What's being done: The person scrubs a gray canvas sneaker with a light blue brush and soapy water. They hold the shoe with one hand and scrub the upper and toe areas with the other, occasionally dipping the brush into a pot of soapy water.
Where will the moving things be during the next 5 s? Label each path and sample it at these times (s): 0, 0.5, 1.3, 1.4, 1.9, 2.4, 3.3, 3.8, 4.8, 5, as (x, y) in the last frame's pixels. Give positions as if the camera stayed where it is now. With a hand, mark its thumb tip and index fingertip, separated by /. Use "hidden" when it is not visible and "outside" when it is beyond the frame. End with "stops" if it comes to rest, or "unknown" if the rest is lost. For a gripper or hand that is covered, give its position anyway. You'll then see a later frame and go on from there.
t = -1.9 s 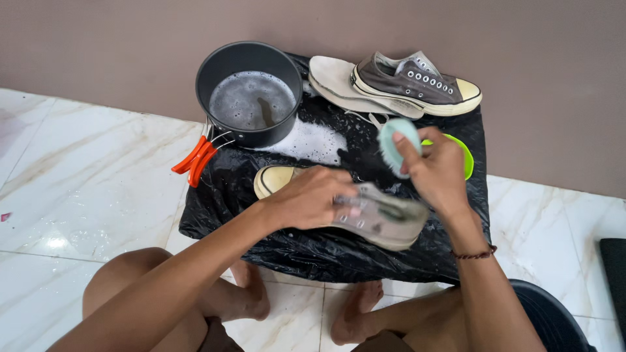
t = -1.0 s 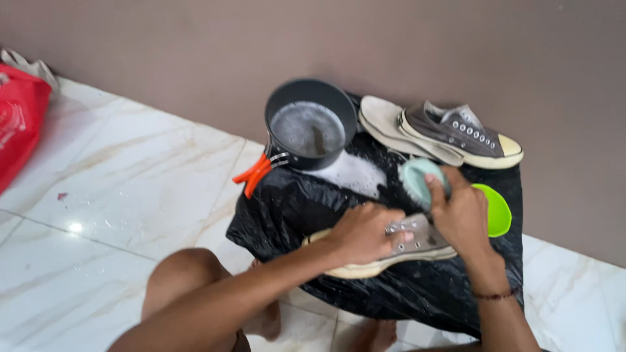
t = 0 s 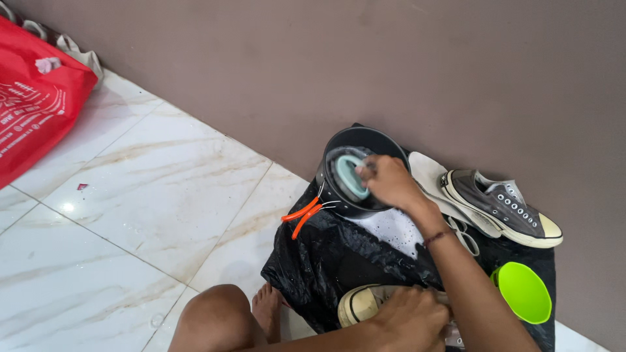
gray canvas sneaker: (406, 315) (408, 316) (425, 315) (418, 311) (412, 313) (413, 312) (416, 316) (416, 315) (424, 319) (414, 319)
light blue scrub brush: (350, 176) (346, 176) (447, 199) (485, 256) (457, 327) (477, 329) (470, 345) (454, 338) (409, 325) (449, 335)
left hand: (440, 335)/(433, 323) (435, 336)/(430, 327) (424, 300)/(434, 297) (429, 292)/(431, 296) (426, 296)/(430, 302) (428, 297)/(430, 302) (432, 299)/(418, 304) (428, 295)/(417, 304) (419, 284)/(423, 301) (420, 285)/(425, 300)
right hand: (359, 172)/(357, 169) (359, 167)/(354, 167) (458, 176)/(455, 194) (482, 226)/(481, 229) (439, 312)/(465, 312) (474, 310)/(482, 315) (461, 325)/(472, 328) (442, 324)/(456, 326) (391, 322)/(419, 320) (430, 327)/(449, 320)

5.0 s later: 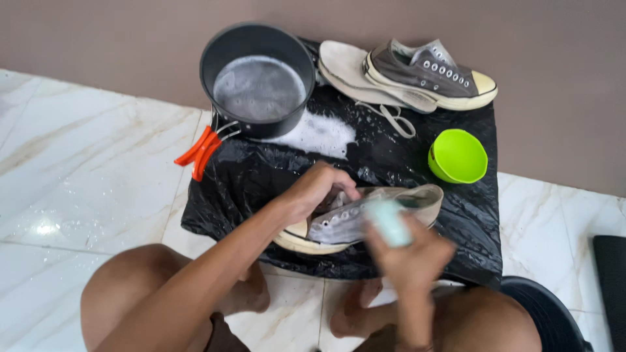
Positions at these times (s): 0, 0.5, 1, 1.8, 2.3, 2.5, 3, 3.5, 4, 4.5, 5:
gray canvas sneaker: (352, 218) (355, 219) (357, 219) (353, 189) (352, 186) (350, 184) (349, 188) (351, 191) stops
light blue scrub brush: (386, 222) (379, 234) (378, 237) (349, 227) (342, 224) (414, 203) (379, 204) (354, 224) (337, 229) (296, 244) (312, 243)
left hand: (351, 184)/(360, 197) (358, 192)/(363, 199) (371, 204)/(356, 224) (350, 163)/(352, 179) (348, 164)/(343, 183) (347, 158)/(341, 178) (353, 158)/(333, 172) (351, 165)/(343, 184) (352, 165)/(332, 178) (356, 163)/(330, 174) (353, 167)/(330, 179)
right hand: (366, 221)/(386, 208) (357, 229)/(376, 227) (362, 226)/(379, 244) (331, 217)/(349, 228) (324, 215)/(344, 223) (394, 191)/(414, 203) (376, 193)/(394, 184) (334, 211)/(356, 202) (317, 220)/(336, 211) (277, 240)/(289, 225) (292, 236)/(307, 227)

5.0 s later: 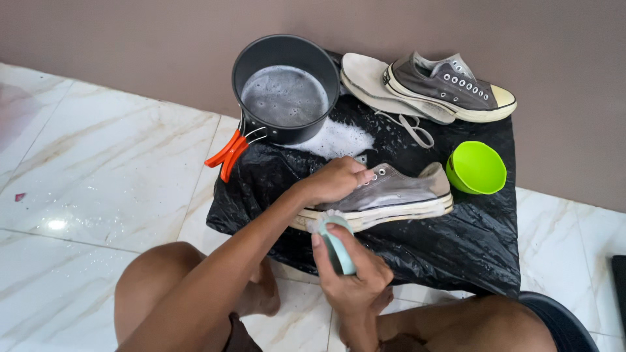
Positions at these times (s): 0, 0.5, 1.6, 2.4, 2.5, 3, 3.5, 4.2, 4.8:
gray canvas sneaker: (374, 197) (371, 205) (366, 224) (367, 224) (372, 222) (373, 225) (375, 226) (372, 226) (367, 226)
light blue scrub brush: (335, 243) (383, 227) (389, 215) (390, 219) (416, 211) (425, 225) (434, 223) (426, 211) (398, 211)
left hand: (373, 173)/(350, 184) (374, 185)/(366, 201) (381, 167)/(384, 202) (387, 169)/(382, 198) (394, 167)/(391, 199) (380, 168)/(393, 208) (380, 167)/(393, 207) (396, 182)/(393, 209) (397, 182)/(387, 210)
right hand: (316, 236)/(331, 227) (365, 215)/(382, 210) (370, 201)/(383, 194) (377, 199)/(392, 193) (406, 195)/(420, 189) (422, 210)/(433, 199) (432, 206)/(444, 198) (424, 193)/(438, 188) (395, 192)/(410, 194)

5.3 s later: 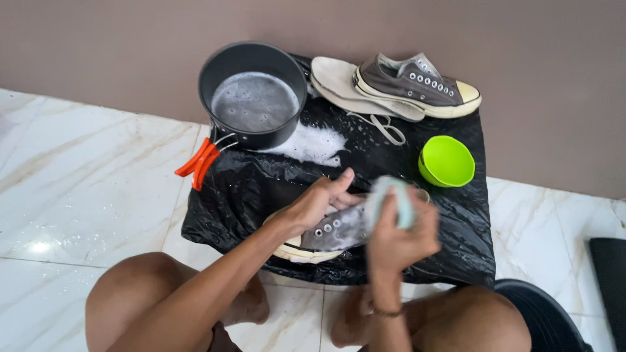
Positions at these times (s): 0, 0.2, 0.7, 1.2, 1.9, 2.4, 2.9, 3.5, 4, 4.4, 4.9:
light blue scrub brush: (390, 203) (376, 212) (354, 221) (375, 229) (330, 234) (362, 219) (357, 217) (308, 220) (317, 219) (305, 220) (309, 220)
left hand: (355, 166)/(367, 199) (366, 172)/(370, 206) (345, 162)/(340, 205) (344, 215)/(350, 219) (339, 204)/(349, 206) (347, 206)/(348, 206) (343, 202)/(342, 206) (340, 202)/(334, 209) (340, 203)/(335, 209) (339, 206)/(328, 207) (341, 207)/(334, 214)
right hand: (391, 190)/(405, 194) (373, 196)/(389, 200) (346, 214)/(363, 211) (366, 236)/(361, 227) (301, 232)/(313, 238) (355, 208)/(356, 220) (350, 210)/(350, 231) (284, 225)/(293, 252) (298, 225)/(304, 247) (278, 228)/(297, 255) (280, 224)/(285, 245)

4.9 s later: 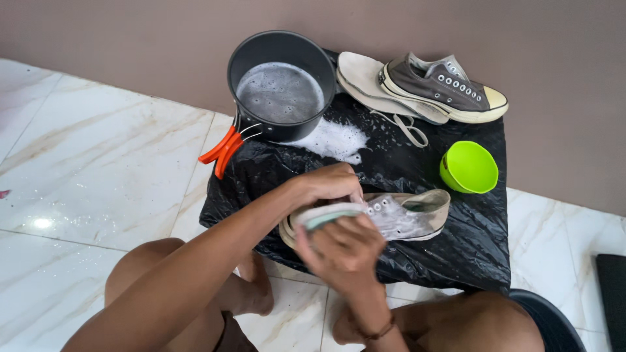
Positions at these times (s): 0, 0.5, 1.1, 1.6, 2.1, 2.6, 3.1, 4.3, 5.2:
gray canvas sneaker: (370, 219) (364, 223) (362, 221) (359, 220) (350, 218) stops
light blue scrub brush: (332, 215) (407, 228) (404, 231) (393, 229) (380, 228) (381, 236) (377, 246) (352, 244) (392, 222)
left hand: (359, 204)/(353, 211) (368, 207)/(371, 214) (356, 204)/(359, 210) (364, 206)/(357, 211) (356, 205)/(351, 212) (356, 205)/(347, 210) (355, 201)/(343, 209) (351, 199)/(338, 203) (356, 201)/(354, 207)
right hand: (302, 218)/(306, 238) (400, 209)/(415, 245) (393, 218)/(401, 240) (385, 217)/(387, 237) (371, 214)/(363, 221) (377, 224)/(375, 233) (376, 237)/(376, 258) (350, 235)/(348, 258) (381, 213)/(382, 233)

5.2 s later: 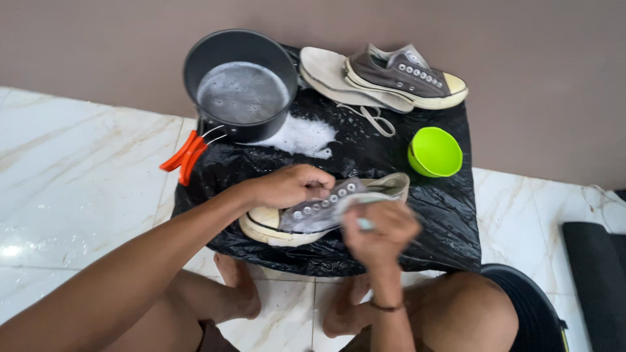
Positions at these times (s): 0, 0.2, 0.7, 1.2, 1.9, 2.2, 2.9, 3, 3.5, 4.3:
gray canvas sneaker: (324, 208) (328, 209) (328, 208) (325, 208) (325, 206) (325, 206) (323, 205) (321, 201) (323, 177) (320, 171)
light blue scrub brush: (364, 210) (395, 195) (411, 202) (417, 204) (380, 222) (404, 215) (383, 221) (333, 231) (332, 201) (392, 171)
left hand: (329, 193)/(327, 199) (330, 190)/(329, 201) (329, 193)/(328, 201) (328, 192)/(326, 200) (326, 192)/(323, 199) (324, 193)/(322, 199) (319, 187)/(318, 197) (317, 182)/(316, 192) (308, 162)/(314, 167) (296, 165)/(298, 164)
right hand: (353, 203)/(355, 222) (395, 184)/(401, 202) (413, 193)/(418, 215) (424, 193)/(427, 219) (376, 212)/(381, 230) (410, 203)/(412, 224) (392, 210)/(391, 230) (323, 224)/(326, 243) (318, 188)/(322, 201) (392, 159)/(393, 180)

